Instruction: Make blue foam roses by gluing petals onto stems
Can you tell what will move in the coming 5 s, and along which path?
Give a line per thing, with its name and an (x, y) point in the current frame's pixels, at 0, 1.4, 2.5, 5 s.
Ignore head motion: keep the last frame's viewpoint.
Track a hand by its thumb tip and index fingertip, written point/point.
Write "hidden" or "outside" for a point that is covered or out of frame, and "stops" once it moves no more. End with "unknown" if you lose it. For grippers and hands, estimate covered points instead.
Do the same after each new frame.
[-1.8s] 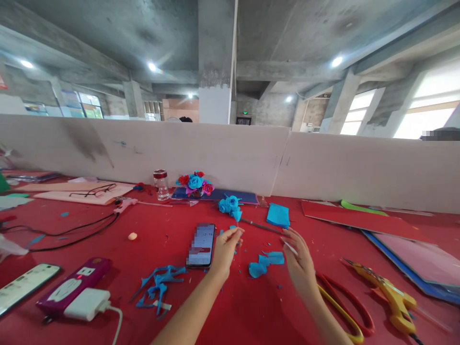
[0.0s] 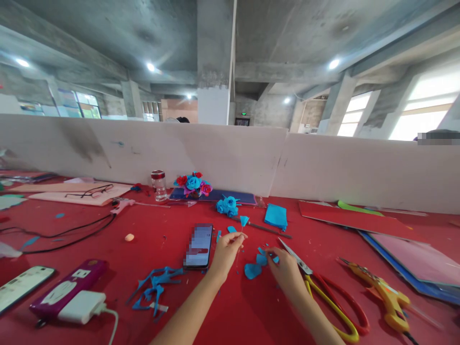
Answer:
thin stem with blue foam bud: (244, 222) (242, 222) (239, 221) (257, 231)
stack of blue foam petals: (273, 257) (257, 260) (274, 274) (280, 278)
right hand: (269, 253)/(264, 254) (254, 260)/(255, 262) (260, 269)/(263, 280) unknown

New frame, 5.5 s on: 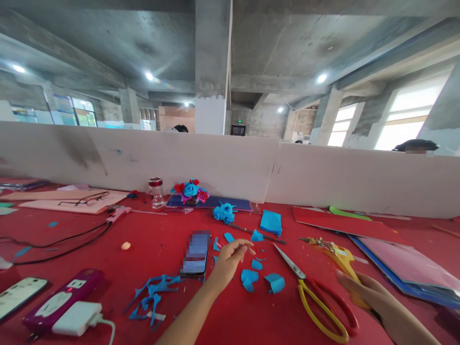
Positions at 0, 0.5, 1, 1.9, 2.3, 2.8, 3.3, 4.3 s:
yellow hot glue gun: (344, 263) (330, 274) (332, 287) (305, 274) (296, 270) stops
thin stem with blue foam bud: (256, 238) (261, 248) (262, 245) (260, 245) (261, 248) (261, 249) (261, 249) (259, 243)
left hand: (247, 245)/(254, 247) (248, 249)/(257, 253) (254, 252)/(258, 260) (249, 254)/(253, 256) (247, 257)/(253, 256) (246, 257)/(252, 256) (246, 257)/(253, 255) (247, 251)/(252, 254)
right hand: (336, 269)/(344, 284) (310, 278)/(314, 282) (304, 289)/(303, 291) unknown

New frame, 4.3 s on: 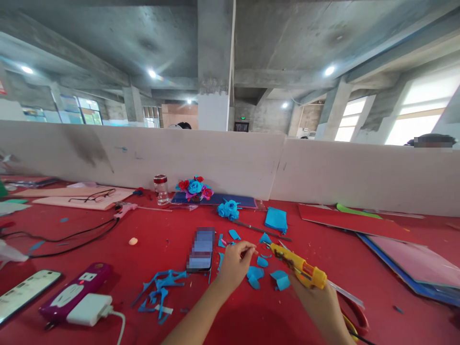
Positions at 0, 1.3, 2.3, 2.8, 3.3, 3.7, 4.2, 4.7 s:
yellow hot glue gun: (302, 267) (373, 289) stops
thin stem with blue foam bud: (264, 240) (252, 230) (253, 232) (255, 235) (259, 239) (262, 245) (257, 243) (256, 246)
single blue foam petal: hidden hidden hidden (259, 262) (271, 256) (274, 252) (264, 234) (265, 240)
left hand: (253, 247)/(258, 250) (244, 240)/(247, 242) (242, 241)/(248, 242) (244, 243)/(250, 245) (245, 248)/(252, 247) (247, 253)/(253, 252) (242, 251)/(246, 250) (240, 252)/(245, 252)
right hand: (292, 272)/(293, 280) (296, 283)/(288, 283) (270, 287)/(256, 280) (260, 265)/(260, 271) (269, 258)/(275, 262) (274, 254)/(271, 257) (268, 235)/(266, 237) (269, 242)/(268, 241)

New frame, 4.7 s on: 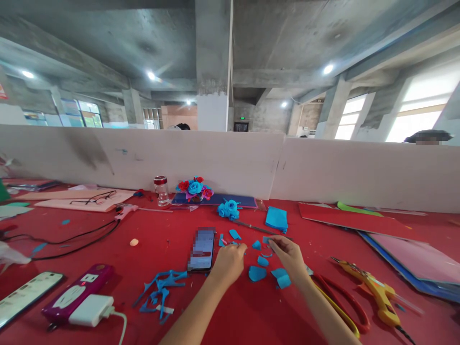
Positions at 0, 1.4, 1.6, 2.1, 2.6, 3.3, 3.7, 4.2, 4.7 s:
thin stem with blue foam bud: (257, 245) (260, 252) (261, 253) (260, 254) (260, 254) (260, 254) (259, 248) stops
single blue foam petal: (266, 240) (263, 252) (263, 254) (262, 256) (262, 256) (263, 256) (265, 250) stops
right hand: (269, 241)/(268, 240) (269, 251)/(261, 248) (268, 252)/(260, 250) (268, 254)/(260, 252) (268, 254)/(259, 252) (263, 254)/(260, 252) (267, 247)/(268, 249) (267, 244)/(271, 252) (268, 242)/(271, 251)

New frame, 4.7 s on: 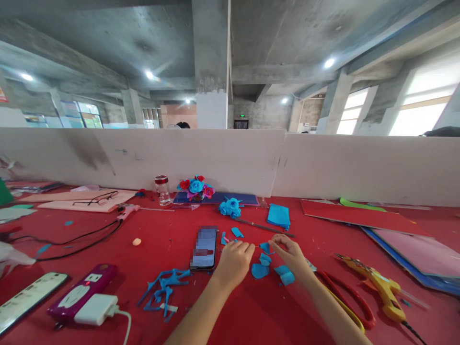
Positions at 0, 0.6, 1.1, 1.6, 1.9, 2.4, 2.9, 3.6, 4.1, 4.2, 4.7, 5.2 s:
thin stem with blue foam bud: (263, 247) (262, 251) (262, 252) (262, 253) (263, 254) (261, 237) (261, 232) (236, 247) (247, 230) (250, 232) (244, 228) (244, 227)
single blue foam petal: (266, 247) (265, 258) (264, 259) (265, 258) (265, 258) (265, 257) (265, 257) (263, 255) (262, 255) (261, 253) (257, 244) (257, 243)
left hand: (247, 251)/(254, 248) (250, 254)/(254, 248) (250, 255)/(254, 249) (250, 256)/(254, 253) (251, 257)/(256, 255) (247, 242)/(253, 241) (253, 241)/(257, 242) (229, 225)/(230, 226) (261, 249)/(256, 250) (264, 252)/(260, 253) (255, 246)/(253, 249) (253, 245)/(252, 248)
right hand: (270, 239)/(273, 248) (267, 247)/(263, 247) (265, 250)/(260, 249) (267, 254)/(260, 251) (268, 255)/(261, 253) (285, 236)/(284, 235) (259, 255)/(256, 239) (262, 248)/(260, 256) (266, 254)/(256, 247) (266, 254)/(256, 248) (264, 249)/(259, 247) (269, 240)/(265, 246)

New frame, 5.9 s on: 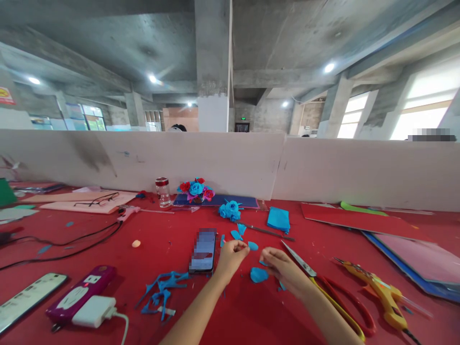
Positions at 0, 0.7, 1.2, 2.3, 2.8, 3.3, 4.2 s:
thin stem with blue foam bud: (241, 230) (254, 238) (249, 234) (239, 230) (239, 230) (245, 231) (247, 234)
single blue foam petal: (253, 245) (255, 258) (253, 253) (247, 245) (248, 246) (253, 252) (258, 254)
left hand: (250, 248)/(249, 251) (249, 258)/(253, 261) (250, 253)/(252, 257) (254, 247)/(249, 250) (253, 248)/(248, 251) (258, 255)/(253, 258) (254, 254)/(255, 258)
right hand: (264, 250)/(263, 262) (256, 250)/(254, 254) (291, 234)/(291, 241) (308, 294)/(301, 285) unknown

